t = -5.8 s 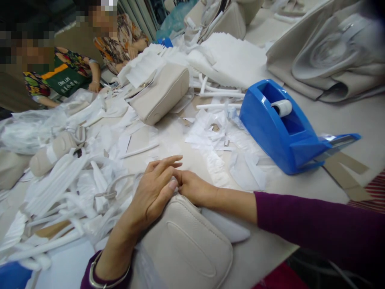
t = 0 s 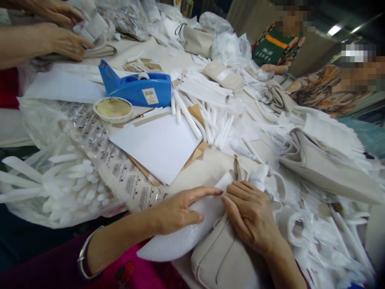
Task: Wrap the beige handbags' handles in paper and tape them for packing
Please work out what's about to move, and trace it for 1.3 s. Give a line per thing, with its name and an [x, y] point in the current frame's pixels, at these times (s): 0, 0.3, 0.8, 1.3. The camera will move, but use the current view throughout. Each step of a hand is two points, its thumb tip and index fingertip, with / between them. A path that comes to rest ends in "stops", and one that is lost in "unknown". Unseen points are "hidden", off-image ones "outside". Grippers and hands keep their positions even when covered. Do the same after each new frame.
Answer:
white foam sheet: [183, 233] [186, 235] [191, 225] [203, 206]
left hand: [204, 221]/[222, 191] [207, 224]/[229, 201] [217, 206]/[227, 193] [185, 224]/[199, 232]
right hand: [224, 198]/[229, 214] [223, 196]/[227, 212] [218, 190]/[220, 203] [215, 188]/[220, 202]

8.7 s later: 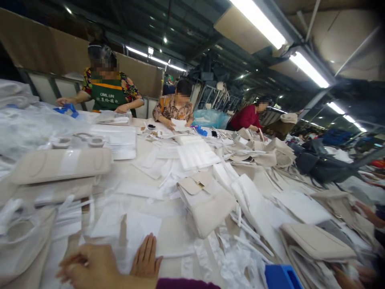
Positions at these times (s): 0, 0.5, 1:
left hand: [158, 256]/[155, 240] [162, 261]/[159, 241] [179, 225]/[180, 217]

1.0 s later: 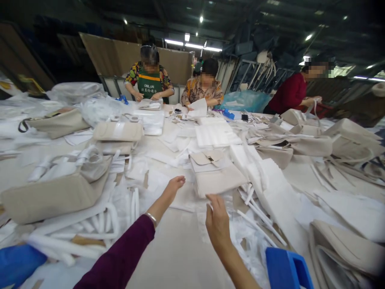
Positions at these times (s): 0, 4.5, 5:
right hand: [211, 207]/[205, 197] [267, 284]/[264, 263] unknown

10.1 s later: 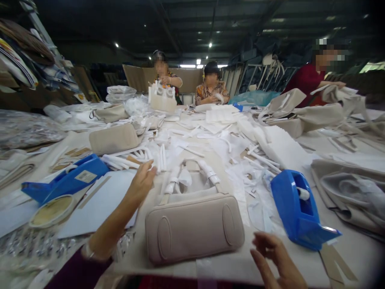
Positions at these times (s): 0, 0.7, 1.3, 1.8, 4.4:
beige handbag: [194, 227] [198, 219] [198, 224] [201, 224] [203, 227]
left hand: [158, 167]/[158, 160] [153, 201]/[161, 192] [158, 222]/[160, 211] [152, 213]/[155, 200] [173, 201]/[170, 198]
right hand: [248, 245]/[252, 226] [205, 211]/[211, 187] [172, 209]/[182, 198] [169, 210]/[177, 204] [224, 207]/[240, 184]

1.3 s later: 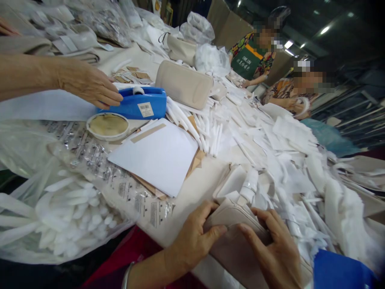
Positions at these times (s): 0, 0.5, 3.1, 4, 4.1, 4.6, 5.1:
beige handbag: [238, 241] [246, 247] [238, 244] [230, 236] [230, 233] [228, 231] [231, 234]
left hand: [227, 229]/[228, 214] [221, 212]/[218, 192] [244, 211]/[230, 199] [256, 224]/[266, 221] [263, 238]/[269, 234] [256, 230]/[272, 231] [253, 229]/[271, 230]
right hand: [242, 223]/[249, 213] [240, 222]/[247, 218] [306, 268]/[326, 250] [285, 242]/[288, 233] [282, 241]/[282, 234] [284, 226]/[290, 225] [299, 235]/[293, 229]

